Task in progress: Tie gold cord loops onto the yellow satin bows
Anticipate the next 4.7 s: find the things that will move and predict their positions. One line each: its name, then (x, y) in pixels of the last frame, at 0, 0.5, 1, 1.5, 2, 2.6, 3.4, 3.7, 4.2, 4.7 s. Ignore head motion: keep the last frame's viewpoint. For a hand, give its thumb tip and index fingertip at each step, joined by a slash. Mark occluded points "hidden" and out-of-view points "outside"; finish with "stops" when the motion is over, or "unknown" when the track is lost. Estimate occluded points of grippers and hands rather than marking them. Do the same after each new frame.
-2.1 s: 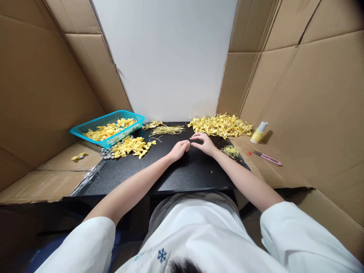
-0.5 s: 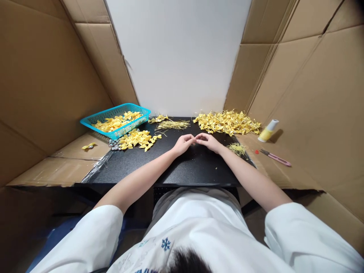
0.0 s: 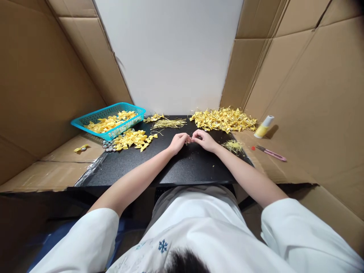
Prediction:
left hand: (188, 138)/(189, 142) (187, 135)/(187, 140) (188, 141)/(188, 141) (191, 134)/(190, 140) (191, 136)/(192, 137) (189, 133)/(190, 134) (194, 141)/(194, 141) (194, 144)/(193, 144) stops

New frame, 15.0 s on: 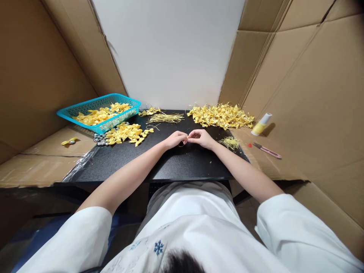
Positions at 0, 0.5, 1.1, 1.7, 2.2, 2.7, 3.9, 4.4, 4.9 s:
left hand: (186, 139)/(184, 144) (185, 137)/(181, 140) (185, 136)/(181, 139) (185, 136)/(181, 139) (184, 136)/(180, 138) (185, 136)/(181, 140) (183, 135)/(179, 139) (182, 134)/(178, 138) (179, 133)/(173, 135)

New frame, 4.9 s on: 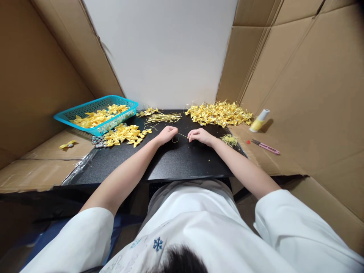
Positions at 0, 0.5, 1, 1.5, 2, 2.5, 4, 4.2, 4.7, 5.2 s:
gold cord: (180, 135) (180, 133) (185, 136) (188, 136) (187, 136) (188, 137) (188, 138) (187, 137) (194, 134) (201, 131)
left hand: (177, 132)/(171, 135) (175, 131)/(169, 133) (181, 134)/(185, 127) (187, 137)/(185, 141) (187, 137)/(185, 141) (187, 138)/(185, 142) (187, 139)/(186, 143) (187, 137)/(185, 141) (200, 146)/(196, 149) (201, 149)/(198, 152)
right hand: (190, 139)/(190, 142) (191, 138)/(191, 140) (190, 136)/(191, 139) (188, 136)/(189, 139) (190, 136)/(189, 136) (190, 137)/(190, 139) (189, 138)/(190, 140) (190, 136)/(190, 137) (185, 132)/(184, 135) (204, 116)/(205, 117)

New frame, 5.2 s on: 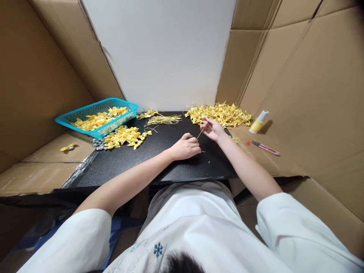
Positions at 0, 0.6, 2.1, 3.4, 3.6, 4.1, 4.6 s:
gold cord: (200, 133) (211, 134) (203, 138) (187, 136) stops
yellow satin bow: (147, 133) hidden (160, 131) (182, 130) (179, 130) (184, 133) (185, 131)
left hand: (201, 151)/(198, 154) (155, 127)/(155, 125) (160, 135)/(158, 134) (183, 135)/(184, 125) (182, 132)/(180, 130) (183, 132)/(184, 130) (184, 134)/(184, 127)
right hand: (204, 118)/(205, 118) (215, 112)/(215, 114) (197, 124)/(199, 128) (187, 136)/(186, 137) (188, 134)/(187, 135) (188, 132)/(189, 133) (187, 135)/(187, 136)

